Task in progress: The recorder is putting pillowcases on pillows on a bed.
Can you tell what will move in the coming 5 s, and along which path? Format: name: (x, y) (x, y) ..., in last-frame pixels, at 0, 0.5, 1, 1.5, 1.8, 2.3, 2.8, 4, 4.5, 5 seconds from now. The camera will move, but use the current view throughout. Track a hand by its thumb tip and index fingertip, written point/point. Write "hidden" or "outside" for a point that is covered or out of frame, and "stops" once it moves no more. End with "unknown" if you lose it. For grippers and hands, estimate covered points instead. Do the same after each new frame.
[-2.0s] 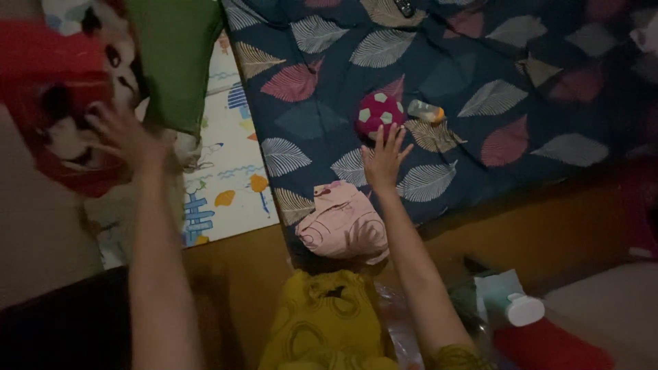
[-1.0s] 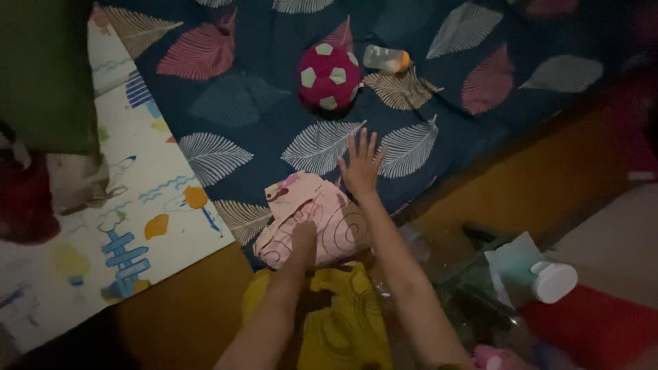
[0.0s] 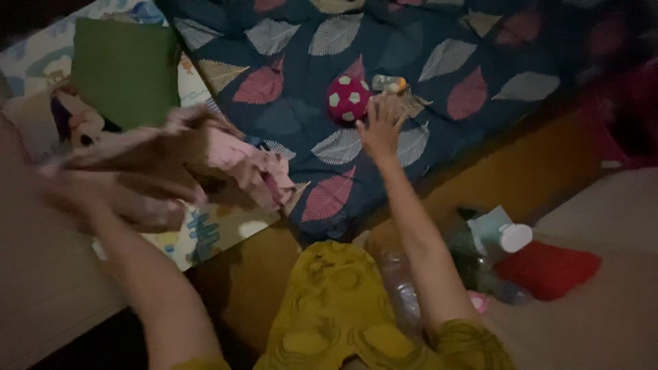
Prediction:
pink pillowcase: (175, 159) (88, 164) (241, 58) stops
left hand: (66, 163)/(63, 171) (96, 134)/(58, 126) (268, 123)/(242, 87) (291, 107)/(271, 71) (287, 99)/(267, 64) (246, 47)/(225, 6) outside outside outside outside
right hand: (357, 122)/(372, 96) (374, 106)/(392, 82) (377, 108)/(399, 85) (376, 104)/(398, 81) (375, 99)/(399, 77) (350, 45)/(377, 28) (329, 8)/outside outside outside outside

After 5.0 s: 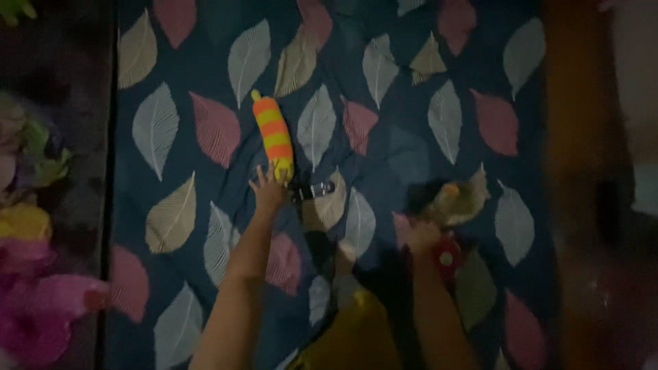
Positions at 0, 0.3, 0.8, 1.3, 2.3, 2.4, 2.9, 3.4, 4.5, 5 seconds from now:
magenta and white plush ball: (442, 257) (442, 257) (421, 237) (432, 203) outside outside outside outside outside hidden
orange and yellow striped plush toy: (273, 136) (273, 136) (278, 145) (335, 155) (527, 340) outside outside outside outside hidden
left hand: (286, 193)/(286, 171) (290, 177)/(291, 163) (282, 167)/(281, 159) (325, 173)/(329, 167) (405, 250)/(414, 247) (417, 263)/(424, 260) (482, 332)/(505, 311) (501, 341)/(520, 314) (407, 340)/(400, 309) (377, 307)/(371, 275)
right hand: (398, 213)/(417, 203) (404, 197)/(417, 186) (408, 205)/(414, 194) (411, 200)/(421, 176) (468, 321)/(504, 328) (471, 334)/(504, 342) outside outside outside/(575, 365) (534, 350)/(564, 331)

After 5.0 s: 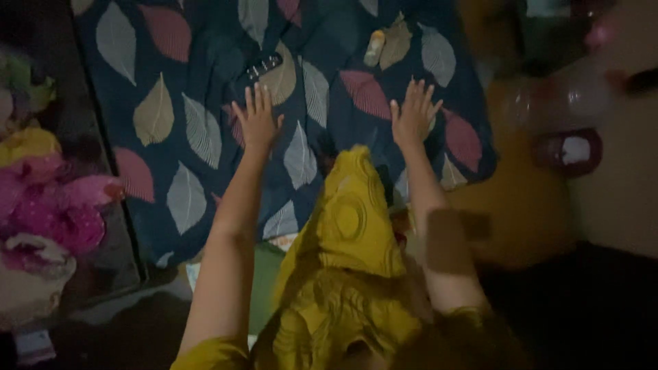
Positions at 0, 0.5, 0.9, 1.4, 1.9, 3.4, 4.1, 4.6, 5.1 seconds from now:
black remote control: (263, 67) (263, 67) (263, 67) (270, 83) (262, 96) outside outside hidden hidden
baby bottle with orange cap: (374, 47) (374, 47) (374, 47) (405, 33) (373, 33) outside outside hidden hidden
left hand: (282, 116)/(264, 85) (273, 85)/(258, 55) (266, 85)/(261, 60) (267, 95)/(261, 82) (269, 116)/(250, 96) outside outside outside outside
right hand: (393, 98)/(413, 78) (386, 50)/(404, 29) (389, 46)/(408, 26) (397, 57)/(411, 37) (362, 70)/(379, 39) (170, 350)/(130, 354) outside outside outside

